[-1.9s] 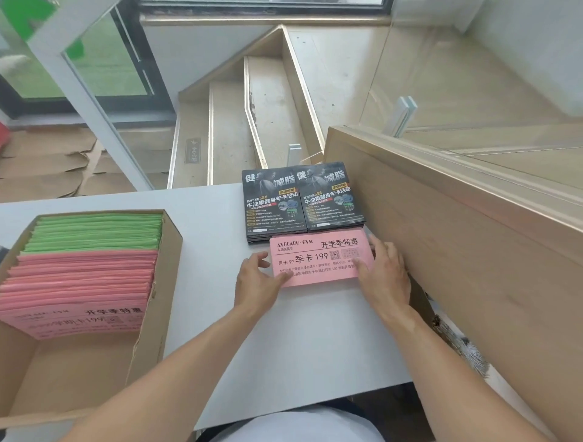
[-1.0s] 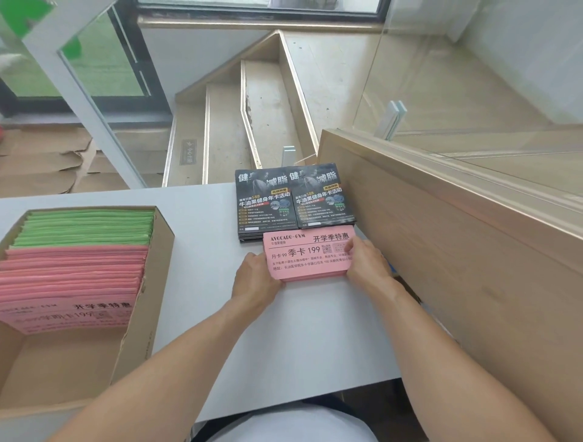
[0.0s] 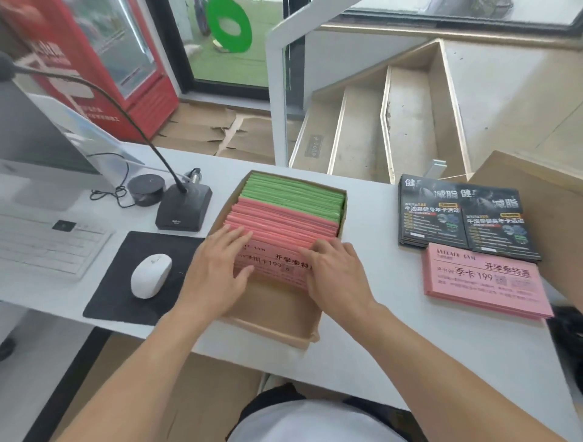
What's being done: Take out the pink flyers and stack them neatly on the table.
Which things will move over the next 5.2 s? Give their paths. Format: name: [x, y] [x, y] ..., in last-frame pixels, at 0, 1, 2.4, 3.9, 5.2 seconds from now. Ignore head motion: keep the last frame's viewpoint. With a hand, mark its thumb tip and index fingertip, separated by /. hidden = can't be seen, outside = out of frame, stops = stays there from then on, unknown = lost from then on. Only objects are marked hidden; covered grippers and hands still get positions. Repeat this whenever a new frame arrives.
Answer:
bunch of pink flyers (学期卡 199): [275, 264] [268, 269] [459, 320] [491, 343] [494, 336]
left hand: [251, 266]/[249, 232] [255, 269]/[249, 231] [408, 308]/[412, 304] [438, 326]/[434, 320] [443, 335]/[438, 292]
right hand: [307, 265]/[298, 251] [301, 272]/[292, 266] [499, 330]/[500, 322] [535, 349]/[540, 335] [536, 367]/[534, 340]

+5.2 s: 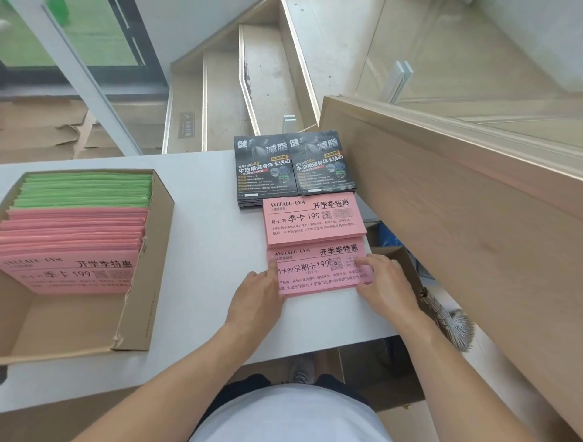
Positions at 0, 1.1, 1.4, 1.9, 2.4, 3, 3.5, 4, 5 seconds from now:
bunch of pink flyers (季卡 199): [71, 273] [71, 273] [71, 273] [58, 282] outside [234, 289] [246, 305] [250, 304] [283, 286]
left hand: [279, 282]/[269, 244] [60, 288]/[33, 249] [54, 287]/[25, 245] [44, 288]/[18, 246] outside [191, 284]/[195, 274] [210, 317]/[203, 294] [213, 310]/[210, 302] [240, 289]/[245, 272]
right hand: [359, 279]/[358, 257] [126, 260]/[115, 242] [103, 262]/[104, 246] [109, 285]/[99, 276] [90, 248]/[58, 244] [278, 279]/[280, 269] [278, 308]/[280, 296] [277, 306]/[284, 301] [311, 285]/[320, 269]

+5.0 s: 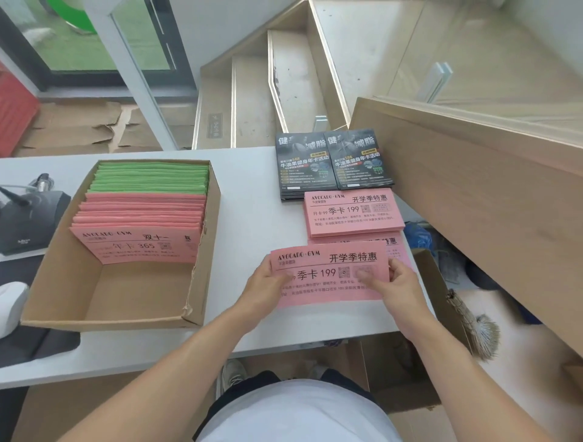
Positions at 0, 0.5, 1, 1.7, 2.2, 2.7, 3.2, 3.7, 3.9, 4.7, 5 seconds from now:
bunch of pink flyers (季卡 199): [330, 272] [357, 259] [355, 260] [361, 258] stops
bunch of pink flyers (年卡 365): [137, 246] [137, 246] [137, 246] [137, 246] [137, 246] [137, 246] [137, 246] [137, 246] [137, 246] [132, 263] [135, 257]
left hand: [288, 274]/[293, 258] [319, 258]/[310, 244] [329, 289]/[309, 256] [330, 283]/[317, 257] [334, 291]/[320, 261] [334, 289]/[303, 247] [172, 255]/[161, 233] [126, 262]/[104, 214] [121, 260]/[112, 229] [102, 259]/[101, 228] [110, 264]/[106, 236]
right hand: [357, 271]/[364, 258] [381, 254]/[397, 234] [390, 277]/[397, 250] [396, 272]/[402, 249] [404, 278]/[399, 248] [378, 265]/[368, 239] [229, 242]/[217, 228] [171, 241]/[167, 221] [183, 245]/[171, 230] [174, 246]/[161, 236] [176, 239]/[166, 228]

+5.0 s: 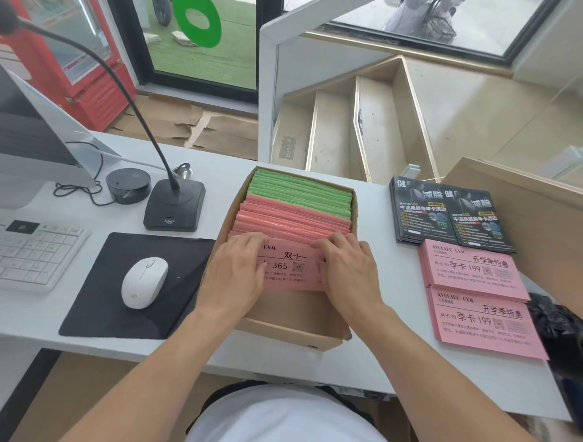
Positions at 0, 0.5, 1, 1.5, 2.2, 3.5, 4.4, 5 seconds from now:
bunch of pink flyers (年卡 365): [288, 265] [285, 266] [309, 270] [441, 334] [474, 379] [490, 321] [478, 319] [477, 320]
left hand: [262, 266]/[265, 239] [263, 267]/[267, 230] [276, 251]/[260, 219] [419, 312]/[425, 309] [456, 382]/[455, 371] [439, 306]/[445, 295] [454, 342]/[440, 310] [457, 345]/[440, 312]
right hand: [323, 257]/[314, 244] [312, 260]/[305, 255] [352, 260]/[352, 249] [479, 338]/[478, 315] [502, 389]/[508, 385] [531, 324]/[540, 319] [526, 350]/[522, 326] [527, 350]/[523, 329]

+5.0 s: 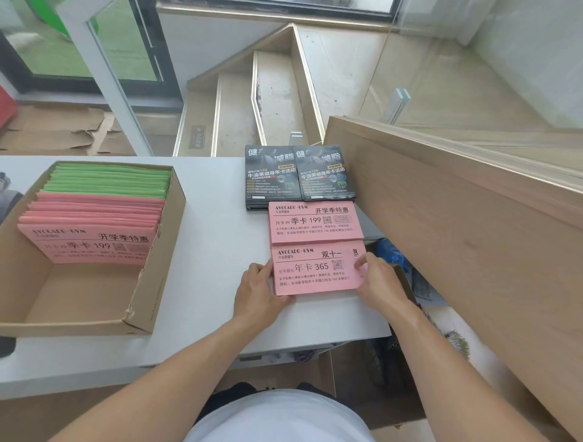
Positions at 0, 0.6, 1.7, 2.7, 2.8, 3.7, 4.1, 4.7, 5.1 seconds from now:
left hand: [295, 295]/[282, 268] [295, 300]/[267, 249] [110, 252]/[103, 226] [75, 260]/[60, 218] [76, 259]/[61, 217] [74, 259]/[55, 217] [74, 258]/[59, 217] [73, 258]/[60, 219] [71, 258]/[61, 225]
right hand: [362, 283]/[358, 266] [350, 285]/[339, 260] [159, 247]/[149, 232] [127, 245]/[128, 229] [125, 241]/[128, 227] [137, 249]/[121, 240] [143, 246]/[128, 231] [132, 245]/[122, 240] [129, 249]/[122, 248]

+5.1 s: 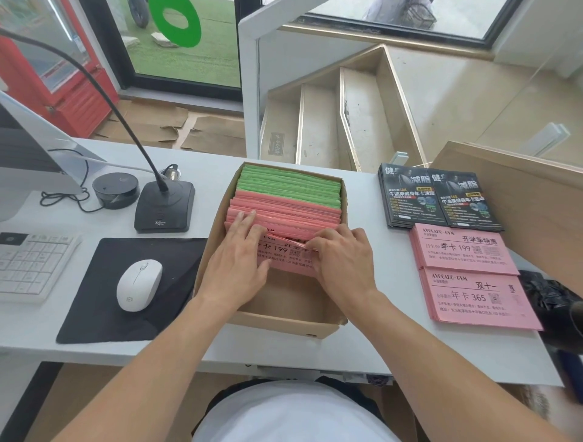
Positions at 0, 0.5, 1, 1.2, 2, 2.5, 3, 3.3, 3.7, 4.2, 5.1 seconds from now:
bunch of pink flyers (季卡 199): [286, 254] [291, 240] [467, 291] [482, 328] [478, 335] [477, 299] [470, 296] [472, 296] [482, 299] stops
left hand: [270, 255]/[262, 223] [254, 241]/[244, 235] [429, 288]/[443, 285] [442, 324]/[456, 324] [442, 325]/[447, 322] [432, 287]/[429, 279] [452, 324]/[431, 295] [452, 324]/[441, 296] [459, 307]/[437, 269] [287, 258]/[277, 233] [275, 254]/[265, 214]
right hand: [313, 253]/[308, 252] [335, 236]/[332, 224] [508, 295]/[520, 273] [525, 338]/[534, 322] [518, 346]/[514, 328] [523, 298]/[528, 289] [510, 320]/[510, 296] [512, 323]/[511, 296] [467, 306]/[445, 282] [341, 248]/[325, 238] [326, 248]/[310, 240]

